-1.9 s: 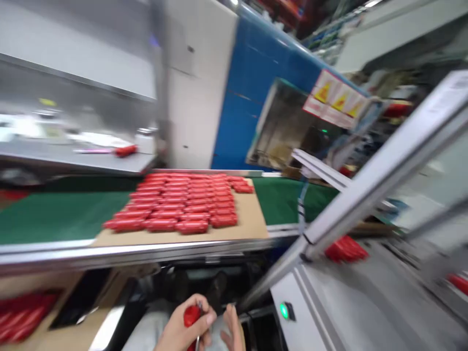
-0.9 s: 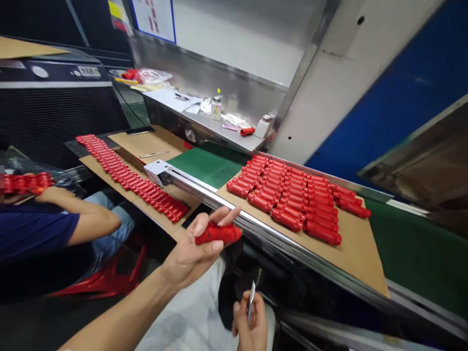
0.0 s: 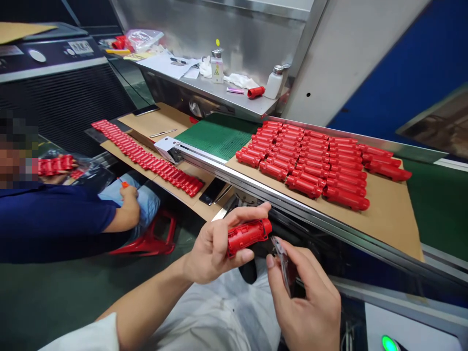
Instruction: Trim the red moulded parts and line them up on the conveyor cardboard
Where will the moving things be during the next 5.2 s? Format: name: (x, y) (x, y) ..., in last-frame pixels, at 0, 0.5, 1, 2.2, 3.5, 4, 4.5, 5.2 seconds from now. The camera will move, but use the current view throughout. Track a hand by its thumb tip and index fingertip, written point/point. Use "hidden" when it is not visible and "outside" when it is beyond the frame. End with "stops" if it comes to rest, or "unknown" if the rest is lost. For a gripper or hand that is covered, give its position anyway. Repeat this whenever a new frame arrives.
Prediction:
red moulded plastic part: (247, 236) (242, 246) (239, 250) (239, 245) (241, 252) (243, 251) (244, 255) (249, 250)
small metal nippers: (282, 261) (273, 258) (269, 257) (268, 254) (274, 261) (293, 261) (279, 263) (300, 255)
left hand: (249, 250)/(220, 255) (245, 257)/(241, 266) (245, 257)/(251, 249) (240, 257)/(214, 267) (251, 264)/(238, 276) (251, 264)/(228, 277) (250, 269)/(228, 283) (252, 262)/(227, 268)
right hand: (274, 259)/(274, 242) (270, 262)/(271, 235) (266, 259)/(267, 235) (266, 256)/(267, 238) (272, 264)/(273, 240) (282, 260)/(289, 237) (279, 264)/(276, 238) (292, 252)/(292, 231)

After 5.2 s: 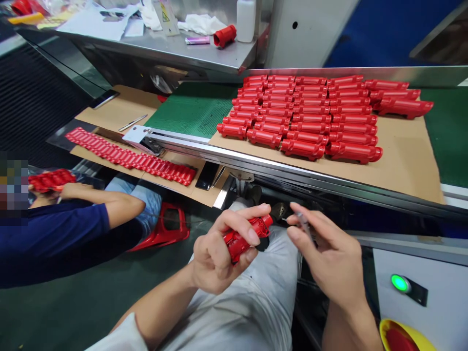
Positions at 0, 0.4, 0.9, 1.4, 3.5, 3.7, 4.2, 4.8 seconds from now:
red moulded plastic part: (247, 236) (246, 229) (253, 231) (259, 240) (398, 116) stops
red moulded plastic part: hidden hidden hidden hidden (455, 105) (326, 189) (295, 234) (298, 254)
small metal nippers: (306, 228) (316, 226) (304, 237) (284, 230) hidden hidden (348, 263) (348, 271)
left hand: (252, 249)/(224, 264) (257, 239)/(240, 227) (253, 235)/(269, 214) (256, 243)/(277, 210) outside/(455, 112) (345, 209)/(331, 182) (304, 241)/(300, 236) (307, 254)/(304, 260)
right hand: (297, 227)/(294, 204) (302, 228)/(304, 210) (282, 241)/(279, 230) (264, 234)/(263, 229) unknown

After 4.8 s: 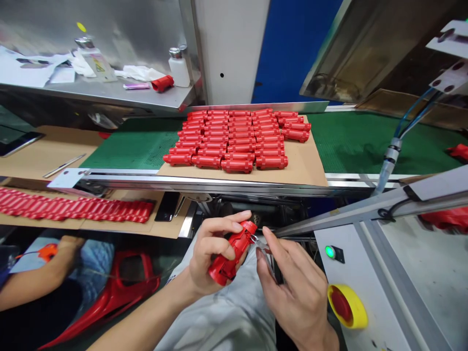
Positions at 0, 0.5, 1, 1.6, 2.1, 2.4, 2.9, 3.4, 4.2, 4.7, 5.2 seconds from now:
red moulded plastic part: (233, 253) (237, 253) (236, 251) (234, 253) (236, 255) (236, 262) (237, 262) (232, 260) (239, 253) (240, 260) (243, 256)
small metal nippers: (266, 253) (268, 255) (270, 253) (268, 254) (283, 261) (275, 264) (275, 263) (302, 242) (276, 245) (267, 252) (277, 259)
left hand: (245, 251)/(232, 255) (255, 250)/(239, 258) (250, 250)/(237, 254) (248, 256)/(233, 252) (248, 257)/(235, 254) (247, 261)/(236, 262) (249, 260)/(239, 264) (242, 261)/(233, 260) (244, 257)/(246, 251) (243, 254)/(240, 259) (244, 251)/(243, 255)
right hand: (266, 254)/(264, 231) (268, 253)/(265, 234) (270, 254)/(266, 235) (267, 252)/(263, 235) (279, 261)/(281, 235) (276, 262)/(272, 238) (279, 261)/(271, 239) (281, 251)/(284, 227) (262, 253)/(253, 244) (244, 254)/(241, 251) (261, 258)/(257, 238)

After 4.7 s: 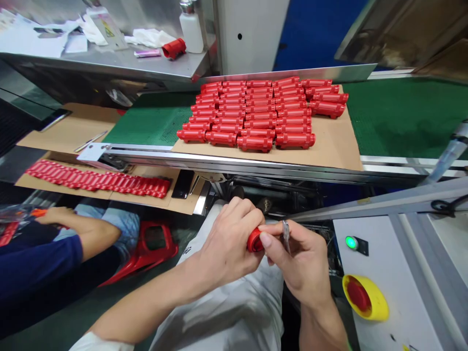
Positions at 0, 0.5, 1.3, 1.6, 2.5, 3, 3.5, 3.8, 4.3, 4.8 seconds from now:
red moulded plastic part: (255, 241) (259, 237) (257, 237) (253, 230) (257, 241) stops
small metal nippers: (287, 236) (297, 244) (280, 239) (315, 231) (282, 243) (280, 241) (276, 235) (281, 241) (274, 235) (270, 233)
left hand: (258, 236)/(256, 239) (260, 233)/(259, 236) (259, 234)/(258, 237) (255, 233)/(255, 234) (261, 247)/(263, 244) (260, 246)/(268, 240) (259, 247)/(265, 240) (259, 246)/(262, 245) (263, 248)/(268, 242) (264, 249)/(259, 247)
right hand: (261, 235)/(257, 232) (278, 241)/(276, 221) (278, 238)/(274, 214) (293, 229)/(287, 219) (283, 240)/(279, 217) (280, 237)/(277, 214) (278, 235)/(278, 213) (278, 235)/(281, 214) (284, 237)/(279, 215) (282, 234)/(275, 216)

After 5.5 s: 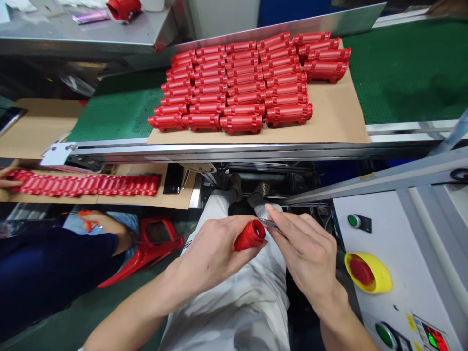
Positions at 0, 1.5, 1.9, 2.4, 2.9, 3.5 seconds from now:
red moulded plastic part: (249, 235) (252, 226) (251, 232) (254, 234) (257, 243) (257, 226)
small metal nippers: (271, 225) (306, 230) (303, 230) (306, 240) (307, 259) (309, 229)
left hand: (256, 242)/(253, 243) (255, 241)/(229, 228) (256, 241)/(231, 241) (258, 248)/(248, 229) (256, 253)/(272, 224) (251, 213)/(271, 209)
right hand: (275, 227)/(267, 209) (287, 235)/(280, 226) (283, 233)/(279, 227) (281, 238)/(279, 230) (284, 248)/(283, 241) (291, 225)/(291, 220)

